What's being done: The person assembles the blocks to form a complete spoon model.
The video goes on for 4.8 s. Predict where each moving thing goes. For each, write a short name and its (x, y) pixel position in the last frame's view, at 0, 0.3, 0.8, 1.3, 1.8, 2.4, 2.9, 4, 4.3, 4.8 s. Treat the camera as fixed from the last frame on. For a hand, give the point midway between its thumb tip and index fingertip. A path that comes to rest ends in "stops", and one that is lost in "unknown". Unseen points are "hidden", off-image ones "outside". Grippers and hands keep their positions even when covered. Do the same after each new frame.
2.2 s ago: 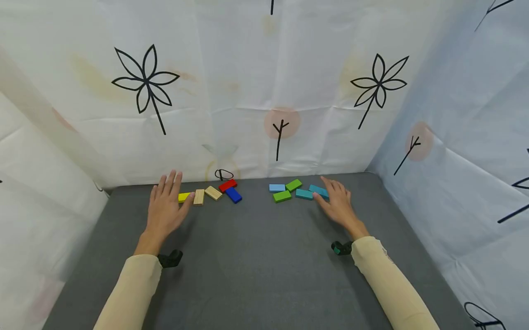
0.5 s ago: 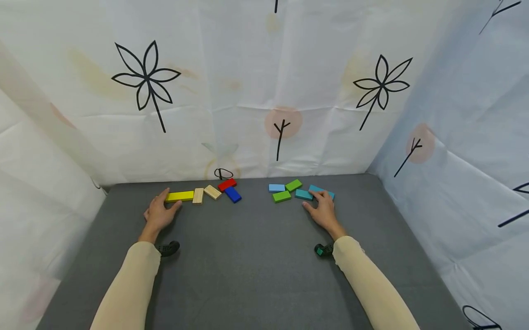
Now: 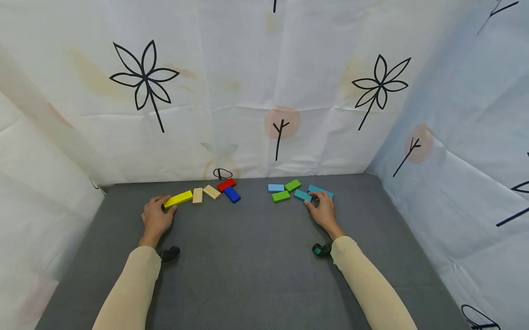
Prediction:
long yellow block: (178, 199) (179, 201) (185, 205) (187, 204) (188, 206) (215, 209) (252, 222) (256, 225) stops
left hand: (168, 201) (170, 206) (181, 210) (181, 205) (184, 208) (212, 210) (250, 223) (256, 227) stops

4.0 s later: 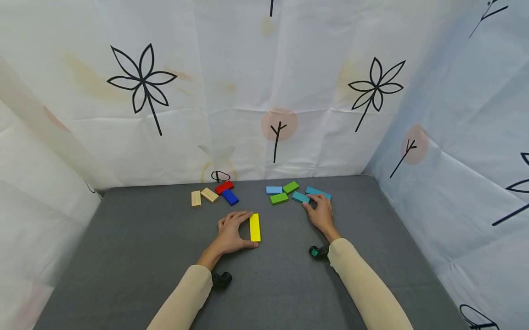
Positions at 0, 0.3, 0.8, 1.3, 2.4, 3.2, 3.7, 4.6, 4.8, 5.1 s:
short teal block: (301, 197) (301, 197) (301, 197) (301, 198) (301, 197) (301, 197) (301, 197) (301, 197) (300, 195) (286, 197)
right hand: (304, 200) (305, 200) (305, 200) (305, 200) (305, 199) (304, 200) (304, 200) (305, 200) (304, 198) (290, 199)

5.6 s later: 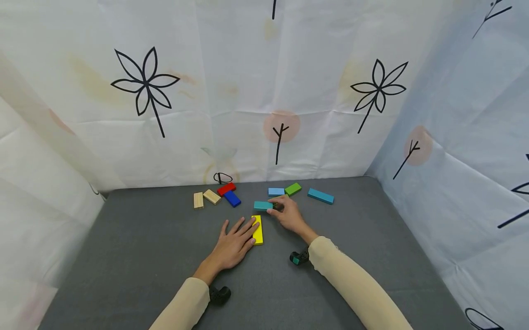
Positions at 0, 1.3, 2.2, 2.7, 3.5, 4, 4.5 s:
right hand: (267, 207) (259, 211) (257, 213) (257, 213) (257, 213) (266, 205) (278, 200)

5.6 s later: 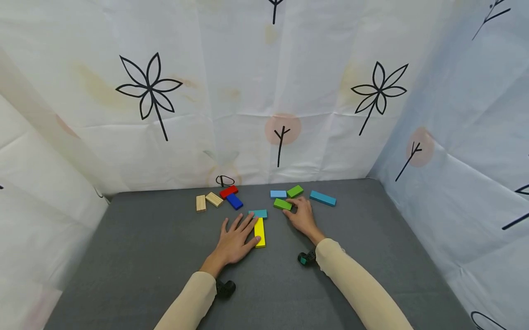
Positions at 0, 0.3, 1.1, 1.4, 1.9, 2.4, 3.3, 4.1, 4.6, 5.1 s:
green block: (283, 204) (283, 206) (281, 209) (281, 209) (282, 211) (274, 230) (263, 253) stops
right hand: (284, 206) (284, 209) (280, 211) (278, 210) (280, 213) (272, 232) (260, 256) stops

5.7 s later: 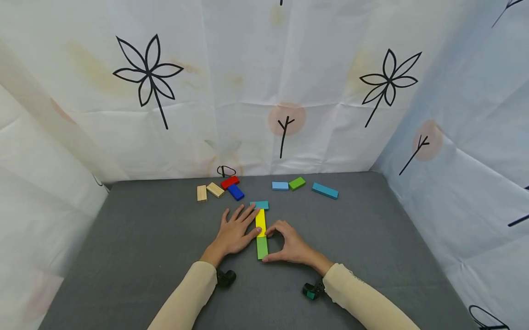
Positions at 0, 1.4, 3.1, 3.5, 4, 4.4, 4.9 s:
light blue block: (280, 185) (280, 185) (285, 200) (286, 201) (282, 211) (278, 226) (270, 256)
right hand: (263, 248) (278, 188) (283, 201) (285, 202) (281, 211) (275, 228) (267, 258)

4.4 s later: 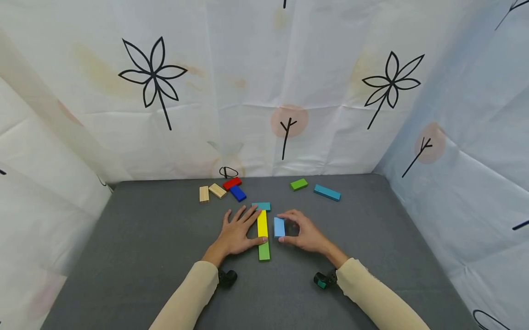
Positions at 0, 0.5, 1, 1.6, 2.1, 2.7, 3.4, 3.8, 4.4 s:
light blue block: (279, 227) (272, 257) (267, 268) stops
right hand: (277, 229) (268, 259) (263, 270) (262, 275) (262, 276) (262, 276) (261, 276) (259, 275) (262, 271)

